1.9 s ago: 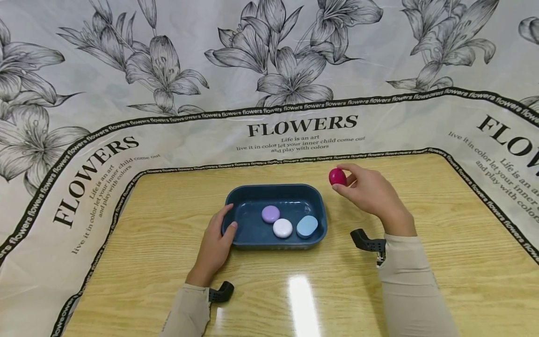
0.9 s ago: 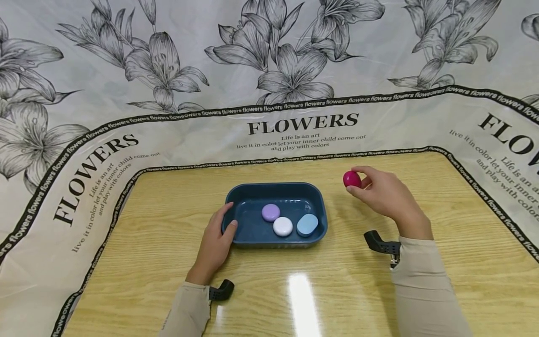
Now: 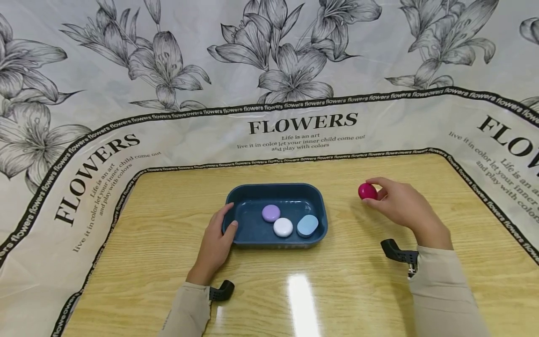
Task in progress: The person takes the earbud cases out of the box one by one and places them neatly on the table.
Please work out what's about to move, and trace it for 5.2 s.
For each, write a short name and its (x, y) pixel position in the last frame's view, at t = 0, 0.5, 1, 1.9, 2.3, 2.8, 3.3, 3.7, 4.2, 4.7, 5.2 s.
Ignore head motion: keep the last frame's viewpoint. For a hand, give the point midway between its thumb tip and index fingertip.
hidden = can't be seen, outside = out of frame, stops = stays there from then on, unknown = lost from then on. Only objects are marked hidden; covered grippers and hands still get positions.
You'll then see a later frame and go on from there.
magenta earbud case: (367, 192) (378, 198) (383, 203) (385, 215) (387, 217) (386, 218) (383, 220) (383, 220) (383, 220) (383, 220) hidden
right hand: (372, 192) (381, 199) (386, 205) (388, 216) (388, 217) (390, 218) (393, 209) (390, 203) (387, 197) (376, 202) (354, 203)

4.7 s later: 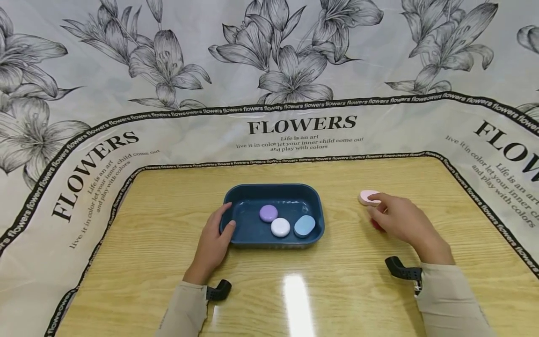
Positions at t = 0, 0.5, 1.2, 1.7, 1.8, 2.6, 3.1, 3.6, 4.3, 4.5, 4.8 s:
right hand: (373, 203) (351, 204) (325, 202) (318, 206) (318, 205) (313, 211) (310, 214) (310, 216) (309, 220) (310, 221) (311, 225)

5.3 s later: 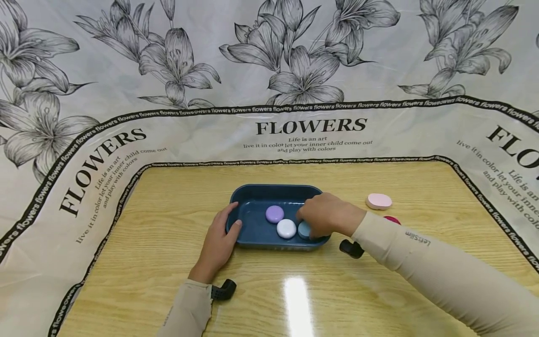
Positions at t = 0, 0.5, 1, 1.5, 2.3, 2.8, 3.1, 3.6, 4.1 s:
light blue earbud case: (305, 229) (303, 229) (304, 209) (315, 197) (331, 185) (341, 184) (344, 187) (347, 195) (346, 199)
right hand: (314, 229) (312, 229) (311, 211) (320, 197) (334, 185) (344, 185) (348, 188) (352, 196) (352, 200)

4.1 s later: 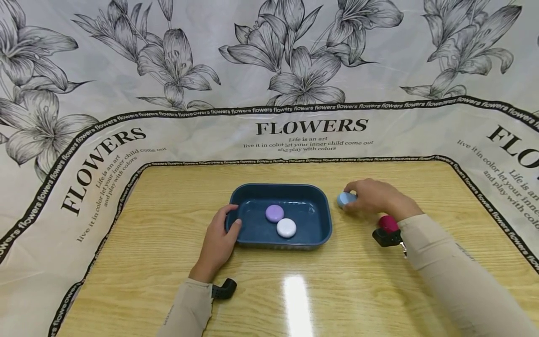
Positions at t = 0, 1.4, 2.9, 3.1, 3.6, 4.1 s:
right hand: (352, 201) (353, 201) (348, 189) (344, 188) (339, 187) (331, 188)

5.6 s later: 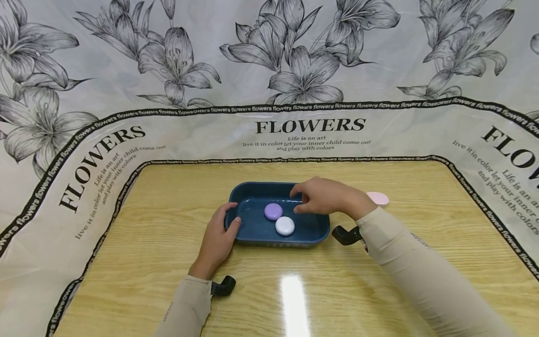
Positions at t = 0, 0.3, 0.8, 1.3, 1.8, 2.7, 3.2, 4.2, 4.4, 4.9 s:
right hand: (300, 204) (296, 212) (293, 220) (294, 225) (292, 225) (295, 231) (295, 231) (294, 227) (293, 223) (293, 222)

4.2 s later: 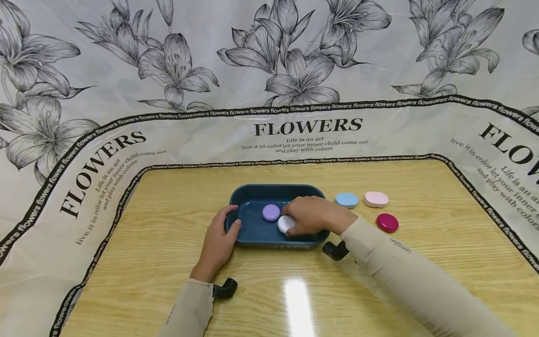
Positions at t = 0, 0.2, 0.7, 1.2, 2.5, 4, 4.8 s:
white earbud case: (286, 224) (286, 221) (287, 220) (288, 211) (311, 196) (349, 197) (362, 203)
right hand: (294, 227) (292, 224) (292, 222) (294, 214) (314, 199) (353, 197) (365, 202)

